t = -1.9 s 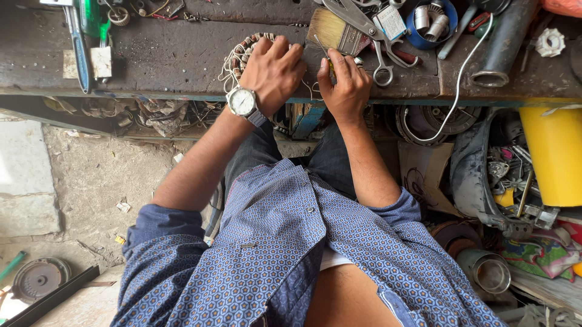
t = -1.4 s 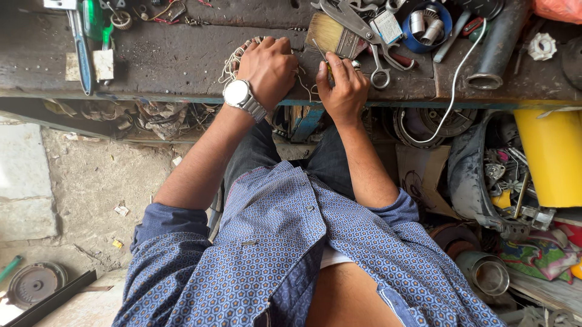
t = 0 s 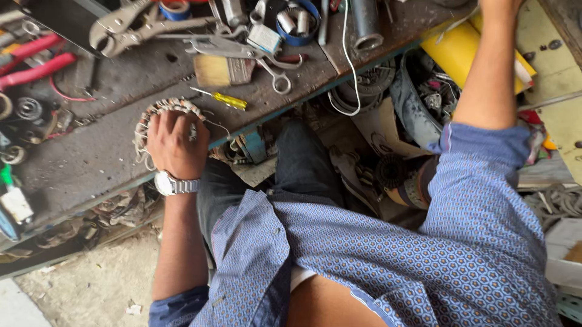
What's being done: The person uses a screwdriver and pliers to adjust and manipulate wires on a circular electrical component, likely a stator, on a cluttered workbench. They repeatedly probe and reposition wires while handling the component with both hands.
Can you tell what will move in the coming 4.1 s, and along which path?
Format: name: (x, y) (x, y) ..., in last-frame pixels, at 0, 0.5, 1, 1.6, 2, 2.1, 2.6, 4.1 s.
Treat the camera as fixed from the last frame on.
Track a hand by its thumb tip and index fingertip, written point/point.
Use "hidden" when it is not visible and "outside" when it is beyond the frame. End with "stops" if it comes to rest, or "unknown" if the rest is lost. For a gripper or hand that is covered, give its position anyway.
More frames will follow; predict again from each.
round wire-wound stator: (170, 128) (170, 126) (170, 126) (173, 127) (174, 124) (174, 125) (171, 125) (159, 145)
left hand: (198, 122)/(194, 120) (196, 120)/(193, 120) (197, 121)/(193, 117) (202, 119)/(197, 116) (201, 113)/(196, 113) (199, 111)/(194, 111) (199, 120)/(195, 116) (58, 161)/(58, 172)

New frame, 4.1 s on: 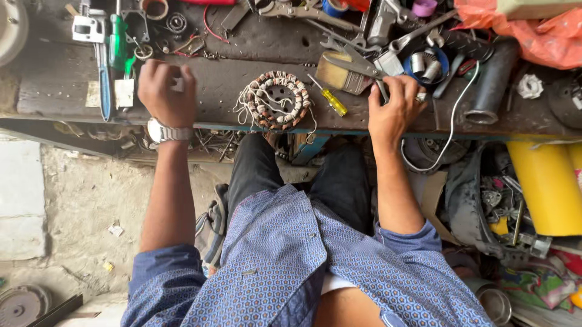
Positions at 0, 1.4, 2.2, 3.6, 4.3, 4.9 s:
small yellow-handled screwdriver: (330, 97) (333, 135) (329, 113) (344, 101) (341, 114) (334, 112)
left hand: (188, 66)/(182, 75) (173, 67)/(171, 90) (175, 67)/(173, 90) (182, 67)/(178, 89) stops
right hand: (375, 88)/(386, 82) (327, 137)/(330, 128) (327, 122)/(322, 110) (330, 101)/(331, 96) (325, 105)/(327, 104) (315, 107)/(314, 104)

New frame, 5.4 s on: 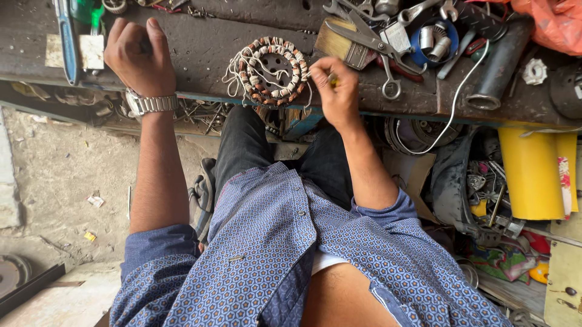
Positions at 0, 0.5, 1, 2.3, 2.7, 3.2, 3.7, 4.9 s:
round wire-wound stator: (273, 71) (273, 71) (273, 71) (290, 74) (293, 72) (292, 73) (288, 73) (287, 72)
small yellow-handled screwdriver: (331, 80) (322, 73) (330, 66) (341, 46) (348, 64) (359, 67) (356, 68) (361, 58)
left hand: (148, 21)/(145, 49) (146, 17)/(145, 48) (146, 17)/(144, 46) (278, 86)/(257, 63) (281, 87)/(258, 59) (297, 85)/(290, 66) (323, 79)/(321, 73) (288, 50)/(287, 44)
right hand: (313, 68)/(313, 70) (301, 75)/(304, 73) (315, 71)/(317, 75) (322, 64)/(325, 47) (330, 66)/(335, 64) (342, 59)/(352, 76) (340, 59)/(349, 74) (340, 58)/(349, 69)

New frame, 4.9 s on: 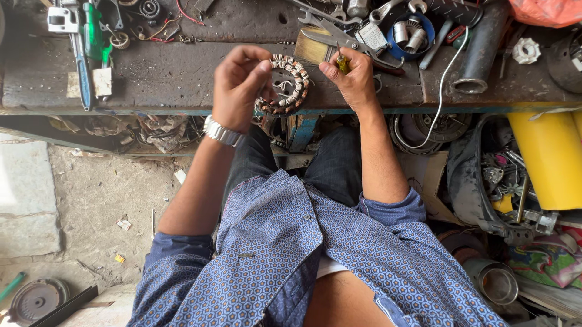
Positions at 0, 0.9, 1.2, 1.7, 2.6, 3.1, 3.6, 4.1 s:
small yellow-handled screwdriver: (342, 63) (338, 82) (328, 104) (323, 102) (326, 97) (326, 97) (320, 100) (317, 99)
left hand: (266, 63)/(266, 58) (162, 42)/(159, 52) stops
right hand: (321, 65)/(334, 75) (335, 85)/(338, 76) (322, 103)/(327, 96) (317, 100)/(322, 95) (320, 90)/(323, 91) (319, 92)/(322, 91) (315, 96)/(318, 93) (315, 100)/(319, 92)

